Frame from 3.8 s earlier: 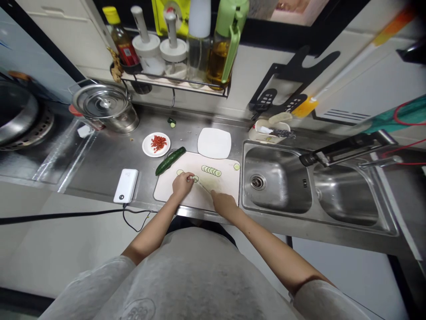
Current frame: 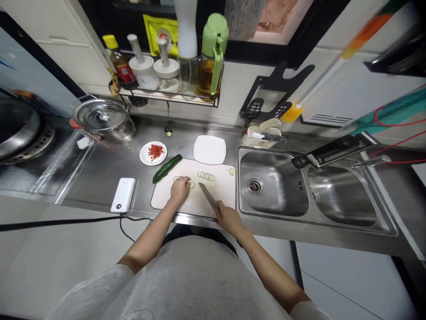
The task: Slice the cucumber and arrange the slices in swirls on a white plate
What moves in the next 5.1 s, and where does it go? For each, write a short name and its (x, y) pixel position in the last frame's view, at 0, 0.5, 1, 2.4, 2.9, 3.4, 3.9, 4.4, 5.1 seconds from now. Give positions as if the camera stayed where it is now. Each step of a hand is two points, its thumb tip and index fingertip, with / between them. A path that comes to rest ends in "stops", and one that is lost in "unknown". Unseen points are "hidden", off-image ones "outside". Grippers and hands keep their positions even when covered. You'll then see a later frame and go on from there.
kitchen knife: (211, 199) (201, 196) (201, 196) (201, 193) (204, 196) (209, 203) (210, 202) (209, 202) (224, 199)
cucumber slice: (192, 185) (191, 185) (190, 185) (191, 185) (191, 185) (192, 185) (180, 181) (177, 179) (176, 179)
left hand: (188, 183)/(190, 181) (186, 184)/(188, 182) (186, 184)/(189, 182) (187, 184)/(191, 182) (187, 185)/(191, 182) (189, 185)/(189, 183) (177, 181)/(179, 179) (174, 178)/(176, 175) (202, 180)/(203, 177)
right hand: (217, 210)/(217, 205) (209, 207)/(208, 203) (209, 206)/(207, 202) (212, 204)/(207, 200) (216, 206)/(212, 203) (223, 216)/(216, 210) (220, 217)/(216, 212) (221, 216)/(216, 210) (230, 211)/(229, 207)

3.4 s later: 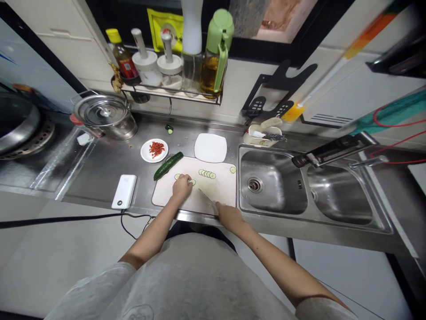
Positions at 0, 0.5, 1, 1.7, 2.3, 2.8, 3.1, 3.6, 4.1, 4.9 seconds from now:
kitchen knife: (210, 200) (211, 200) (210, 199) (225, 197) (235, 202) (226, 199) (218, 199) (202, 194) stops
cucumber slice: (193, 182) (181, 179) (178, 177) stops
cucumber slice: (213, 175) (213, 175) (213, 175) (213, 175) (214, 176) (194, 182) stops
left hand: (190, 182)/(190, 180) (178, 178)/(181, 177) (175, 175)/(177, 173) (203, 177)/(204, 174) (213, 176)/(215, 176) (192, 182)/(193, 182) (190, 181)/(192, 179) stops
right hand: (223, 213)/(217, 207) (221, 214)/(217, 209) (222, 213)/(217, 208) (230, 209)/(230, 204) (239, 213)/(238, 209) (231, 211)/(230, 208) (223, 210)/(223, 206) (209, 205)/(208, 202) stops

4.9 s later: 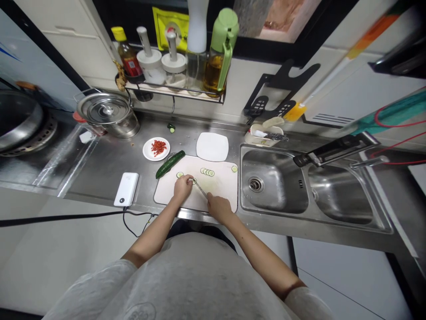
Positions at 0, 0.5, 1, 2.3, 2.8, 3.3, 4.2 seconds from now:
kitchen knife: (203, 192) (203, 191) (203, 190) (209, 198) (209, 198) (231, 199) (217, 196)
cucumber slice: (194, 181) (195, 181) (194, 181) (180, 174) stops
cucumber slice: (212, 172) (212, 172) (212, 172) (212, 172) (212, 172) (211, 173) (194, 183)
left hand: (189, 181)/(193, 178) (189, 181)/(193, 178) (190, 181)/(193, 178) (177, 174)/(179, 172) (180, 172)/(180, 168) (212, 173)/(214, 171) (193, 180)/(193, 180)
right hand: (210, 201)/(209, 199) (211, 201)/(208, 198) (212, 202)/(208, 197) (219, 210)/(215, 205) (220, 209)/(216, 206) (237, 210)/(235, 206) (223, 207)/(222, 204)

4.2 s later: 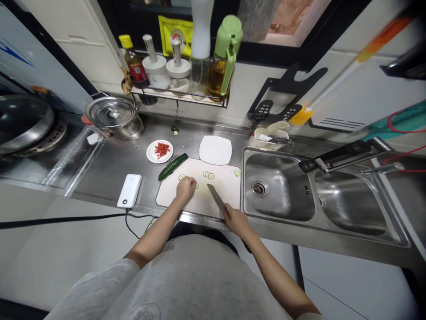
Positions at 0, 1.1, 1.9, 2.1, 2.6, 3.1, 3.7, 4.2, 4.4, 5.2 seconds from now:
kitchen knife: (219, 201) (205, 197) (205, 195) (205, 196) (209, 200) (212, 204) (212, 204) (226, 198) (236, 197) (233, 197)
cucumber slice: (196, 186) (196, 185) (196, 185) (195, 186) (195, 185) (189, 182) (183, 177) stops
left hand: (195, 184)/(196, 183) (191, 184)/(193, 182) (192, 186)/(196, 182) (192, 186)/(196, 182) (193, 185)/(193, 183) (188, 182)/(188, 181) (180, 176)/(181, 176) (203, 177)/(204, 175) (211, 176)/(213, 172) (208, 179)/(209, 179)
right hand: (225, 212)/(224, 209) (212, 206)/(211, 205) (214, 204)/(212, 201) (215, 205)/(212, 201) (221, 211)/(216, 208) (223, 217)/(219, 213) (224, 216)/(219, 213) (230, 210)/(231, 207) (235, 208)/(239, 205) (234, 207)/(237, 204)

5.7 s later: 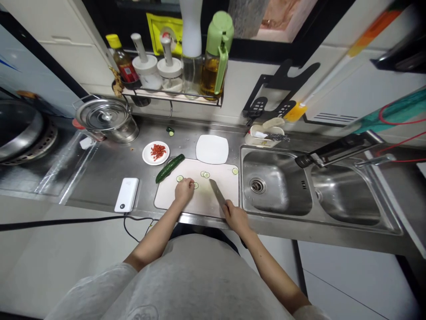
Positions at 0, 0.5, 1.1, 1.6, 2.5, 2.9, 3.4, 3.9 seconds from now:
kitchen knife: (220, 196) (207, 197) (206, 197) (206, 196) (207, 195) (208, 197) (213, 204) (213, 203)
cucumber slice: (196, 185) (196, 185) (195, 185) (196, 185) (195, 184) (195, 185) (196, 186) (180, 179)
left hand: (192, 185)/(193, 184) (191, 185)/(193, 182) (192, 186)/(194, 182) (192, 186)/(195, 182) (192, 186)/(195, 182) (192, 186)/(194, 181) (194, 186)/(194, 185) (177, 178)/(178, 176)
right hand: (224, 206)/(226, 205) (213, 204)/(214, 204) (212, 204)/(213, 203) (213, 204)/(213, 203) (217, 204)/(213, 201) (218, 208)/(215, 206) (221, 214)/(219, 213) (222, 214)/(220, 213)

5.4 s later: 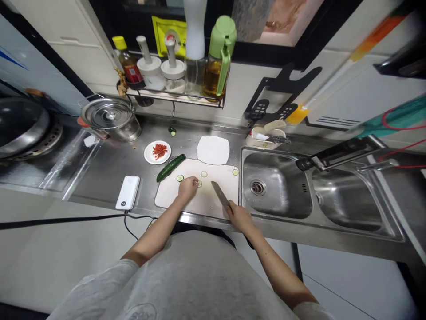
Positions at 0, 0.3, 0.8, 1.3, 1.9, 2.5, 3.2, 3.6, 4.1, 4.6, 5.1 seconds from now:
kitchen knife: (222, 197) (211, 195) (209, 196) (209, 195) (209, 194) (211, 196) (215, 202) (216, 202) (215, 202) (223, 201) (228, 203)
cucumber slice: (199, 184) (198, 184) (198, 184) (199, 184) (200, 184) (199, 184) (198, 184) (182, 178) stops
left hand: (197, 183)/(198, 182) (193, 183)/(196, 181) (195, 184)/(198, 180) (196, 185)/(199, 180) (196, 185)/(199, 180) (196, 185)/(199, 180) (197, 184)/(198, 183) (180, 178)/(180, 176) (179, 177)/(179, 175) (201, 176)/(202, 172) (201, 175)/(204, 175)
right hand: (228, 207)/(228, 207) (217, 204)/(218, 204) (215, 203)/(215, 203) (216, 202)/(216, 202) (219, 202)/(215, 200) (221, 206)/(217, 204) (225, 214)/(223, 212) (225, 213)/(223, 212) (225, 213)/(222, 212) (228, 211)/(228, 208) (233, 214)/(234, 213)

